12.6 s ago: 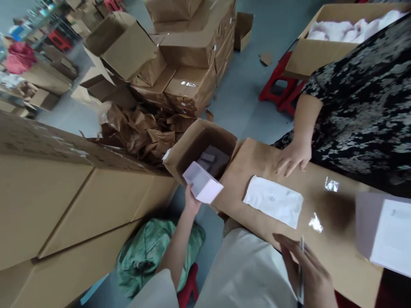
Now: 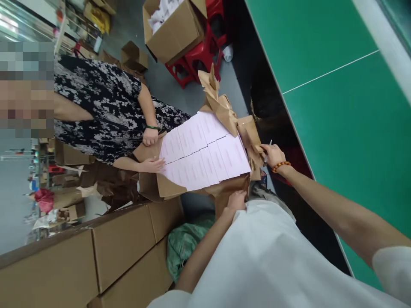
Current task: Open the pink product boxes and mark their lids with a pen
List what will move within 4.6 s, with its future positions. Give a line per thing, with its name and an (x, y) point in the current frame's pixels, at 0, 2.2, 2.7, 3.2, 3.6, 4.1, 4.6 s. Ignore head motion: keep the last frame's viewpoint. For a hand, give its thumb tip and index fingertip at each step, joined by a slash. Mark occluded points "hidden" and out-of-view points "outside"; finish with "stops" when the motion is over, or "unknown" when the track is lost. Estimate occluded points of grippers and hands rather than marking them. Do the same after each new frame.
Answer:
ballpoint pen: hidden (315, 229) (309, 227) (312, 228) (301, 227) (305, 229) (299, 226)
plain pink box half: hidden (260, 200) (262, 202) (266, 203) (267, 204) (268, 205) (266, 197)
printed pink box lid: hidden (269, 203) (271, 206) (273, 206) (277, 204) (277, 208) (283, 200)

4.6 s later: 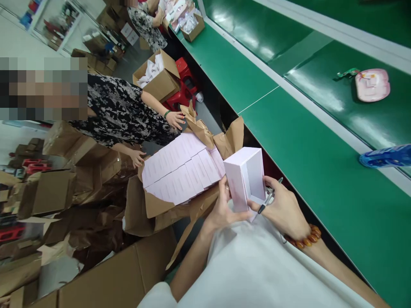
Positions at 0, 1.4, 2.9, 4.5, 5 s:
ballpoint pen: (269, 197) (318, 227) (387, 251) hidden hidden
plain pink box half: (239, 180) (214, 158) hidden (210, 152) (216, 177)
printed pink box lid: (250, 178) (258, 208) hidden (284, 204) (232, 199)
left hand: (254, 210)/(230, 171) (209, 172)/(222, 173) unknown
right hand: (247, 200)/(257, 179) (278, 217)/(273, 196) (301, 203)/(328, 237) (340, 202)/(309, 195) unknown

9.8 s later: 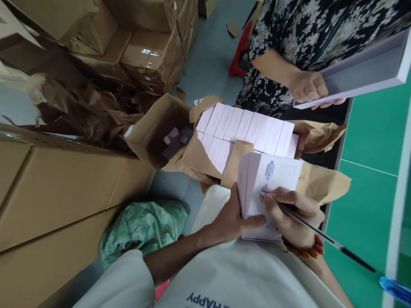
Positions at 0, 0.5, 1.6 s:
ballpoint pen: (315, 229) (317, 232) (331, 215)
pink product box: (268, 195) (273, 197) (287, 204)
left hand: (267, 220)/(251, 189) (272, 223)/(254, 187) (255, 224)/(253, 191)
right hand: (263, 194)/(269, 207) (267, 196)/(272, 208) (288, 196)/(311, 173)

